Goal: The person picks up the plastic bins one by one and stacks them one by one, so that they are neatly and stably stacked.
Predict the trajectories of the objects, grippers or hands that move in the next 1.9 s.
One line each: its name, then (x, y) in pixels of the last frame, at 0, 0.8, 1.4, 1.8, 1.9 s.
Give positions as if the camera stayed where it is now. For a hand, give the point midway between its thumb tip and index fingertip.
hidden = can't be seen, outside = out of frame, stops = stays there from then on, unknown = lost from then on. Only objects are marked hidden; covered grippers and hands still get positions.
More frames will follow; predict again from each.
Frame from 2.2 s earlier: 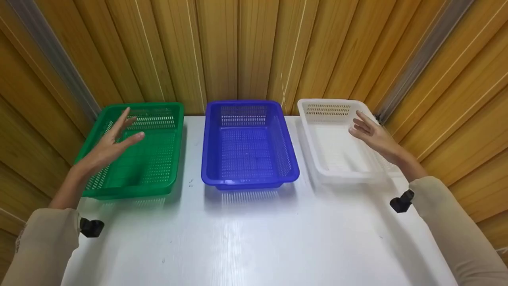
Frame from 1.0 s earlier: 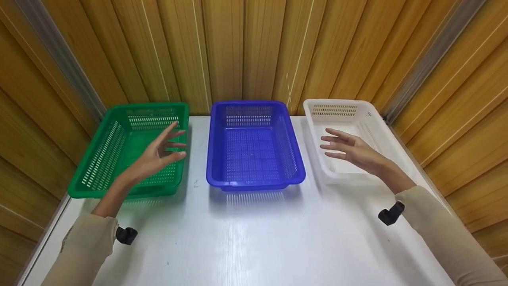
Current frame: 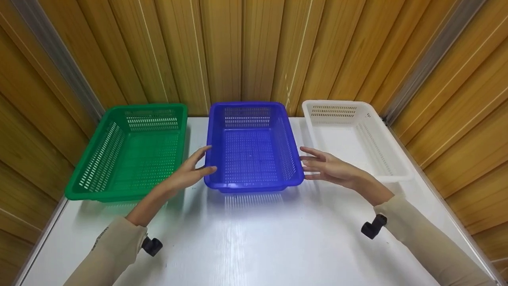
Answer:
blue plastic basket: (252, 149) (251, 148) (252, 144) (247, 132) (246, 133)
left hand: (217, 159) (214, 166) (211, 162) (203, 152) (202, 152)
right hand: (306, 159) (299, 167) (302, 160) (298, 149) (297, 148)

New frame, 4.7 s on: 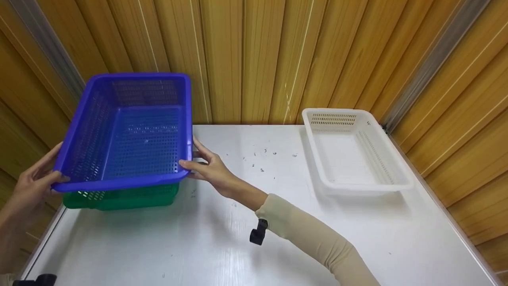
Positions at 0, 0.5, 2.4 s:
blue plastic basket: (133, 132) (124, 136) (136, 160)
left hand: (71, 161) (62, 164) (84, 185)
right hand: (191, 150) (182, 155) (181, 175)

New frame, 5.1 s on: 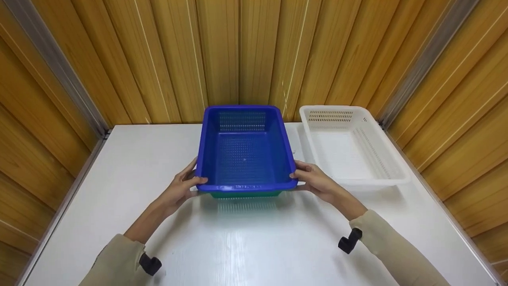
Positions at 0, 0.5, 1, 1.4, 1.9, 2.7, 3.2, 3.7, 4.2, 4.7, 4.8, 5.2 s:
green plastic basket: (245, 195) (248, 195) (228, 195) stops
white plastic basket: (348, 146) (348, 146) (348, 146) (348, 146) (348, 146) (348, 146) (348, 146) (349, 148) (352, 148) (358, 144) (358, 144) (358, 132)
left hand: (207, 170) (211, 172) (206, 170) (208, 146) (264, 148) (323, 153) (328, 152) (328, 162) (326, 165) (325, 159) (325, 158) (323, 146)
right hand: (292, 172) (296, 170) (305, 164) (328, 151) (373, 145) (418, 147) (401, 162) (401, 168) (404, 169) unknown

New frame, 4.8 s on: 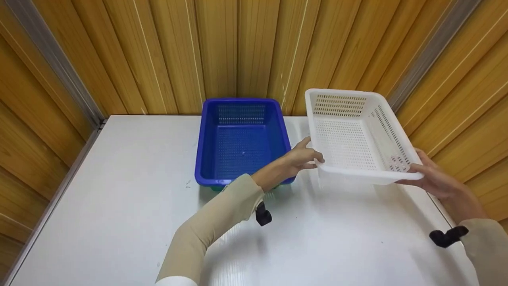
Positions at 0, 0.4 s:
white plastic basket: (357, 137) (357, 126)
left hand: (322, 151) (321, 138)

